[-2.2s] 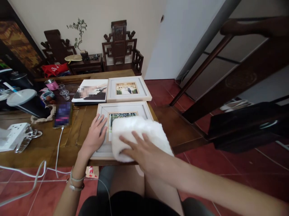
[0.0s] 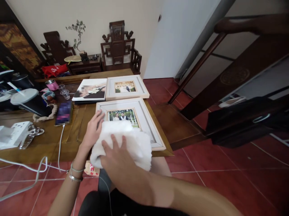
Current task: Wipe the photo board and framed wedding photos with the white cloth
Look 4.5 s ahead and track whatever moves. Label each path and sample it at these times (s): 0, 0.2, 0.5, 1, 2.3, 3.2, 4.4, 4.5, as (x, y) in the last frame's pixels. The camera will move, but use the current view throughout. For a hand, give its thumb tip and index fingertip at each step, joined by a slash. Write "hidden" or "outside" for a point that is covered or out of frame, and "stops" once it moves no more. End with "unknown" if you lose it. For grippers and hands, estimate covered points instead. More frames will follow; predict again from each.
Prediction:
white cloth: (123, 144) (146, 142) (144, 140) (158, 137) (140, 100) (138, 105) (141, 106) (142, 106)
left hand: (104, 120)/(107, 113) (106, 121)/(107, 115) (107, 122)/(109, 119) (107, 124)/(108, 119) (107, 123)/(108, 116) stops
right hand: (106, 160)/(103, 158) (136, 161)/(125, 156) (132, 163)/(122, 159) (161, 155)/(154, 162) (147, 110)/(134, 113) (139, 119)/(127, 118) unknown

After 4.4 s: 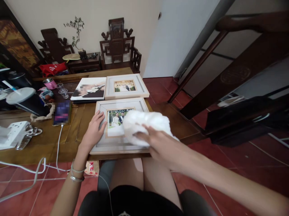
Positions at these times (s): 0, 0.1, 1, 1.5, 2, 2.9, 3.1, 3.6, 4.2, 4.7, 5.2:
white cloth: (141, 105) (142, 106) (134, 107) (139, 132) (134, 100) (131, 103) (132, 114) (137, 121) (134, 132) (121, 108) (123, 130)
left hand: (106, 121)/(107, 116) (106, 121)/(107, 116) (106, 122)/(107, 115) (105, 122)/(106, 114) (105, 122)/(106, 114) (104, 122)/(107, 115) (104, 123)/(107, 116) (103, 122)/(107, 115) (104, 122)/(105, 116) (102, 121)/(100, 110) (100, 120)/(101, 111)

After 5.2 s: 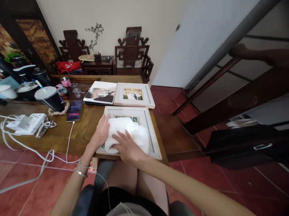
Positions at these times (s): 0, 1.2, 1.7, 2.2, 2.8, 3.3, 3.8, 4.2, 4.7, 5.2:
white cloth: (127, 135) (116, 107) (151, 110) (150, 119) (155, 141) (130, 144) (150, 114) (152, 132) (144, 131) (144, 115)
left hand: (109, 123)/(110, 115) (112, 126)/(116, 122) (112, 126)/(115, 121) (112, 126)/(114, 120) stops
right hand: (120, 148)/(115, 148) (118, 116)/(107, 116) (153, 122)/(140, 121) (151, 129)/(137, 125) (156, 159)/(138, 154) (125, 162)/(116, 157) (155, 127)/(140, 121) (148, 150)/(135, 144) (144, 142)/(130, 137) (144, 128)/(131, 124)

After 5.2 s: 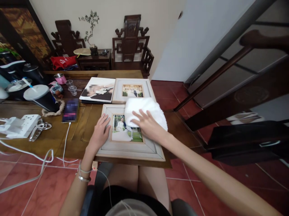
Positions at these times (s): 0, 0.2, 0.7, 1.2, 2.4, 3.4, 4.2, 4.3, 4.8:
white cloth: (145, 114) (150, 134) (143, 111) (142, 150) (138, 138) (133, 128) (136, 132) (137, 119) (138, 107)
right hand: (145, 128)/(131, 123) (151, 153)/(131, 148) (144, 124)/(129, 119) (145, 170)/(124, 165) (140, 152)/(124, 148) (131, 138)/(118, 137) (135, 142)/(123, 143) (135, 129)/(122, 128) (137, 116)/(126, 114)

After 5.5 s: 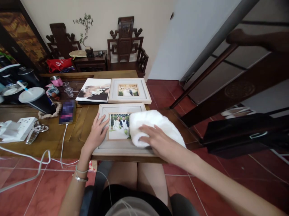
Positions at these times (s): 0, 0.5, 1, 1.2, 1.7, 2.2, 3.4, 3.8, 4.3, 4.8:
white cloth: (154, 128) (151, 124) (124, 143) (132, 143) (135, 104) (141, 105) (144, 142) (135, 114) (142, 145) (135, 108)
right hand: (156, 140)/(139, 140) (151, 142)/(138, 138) (116, 159)/(107, 156) (126, 158)/(118, 156) (131, 114)/(117, 112) (142, 114)/(133, 115) (147, 158)/(132, 155) (139, 125)/(124, 121) (140, 163)/(125, 158) (134, 123)/(121, 118)

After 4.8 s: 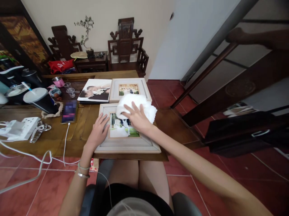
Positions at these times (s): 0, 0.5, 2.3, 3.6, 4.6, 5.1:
white cloth: (136, 107) (135, 132) (149, 140) (146, 107) (141, 111) hidden
framed wedding photo with green garden scene: (124, 125) (124, 124) (123, 124) (124, 124) (121, 118) (122, 119)
left hand: (109, 125)/(111, 118) (108, 123)/(110, 115) (110, 123)/(110, 116) (111, 123)/(110, 115) (108, 117)/(106, 109) (109, 118)/(107, 110)
right hand: (134, 121)/(122, 117) (144, 142)/(123, 141) (144, 156)/(129, 154) (150, 116)/(136, 111) (143, 122)/(131, 119) unknown

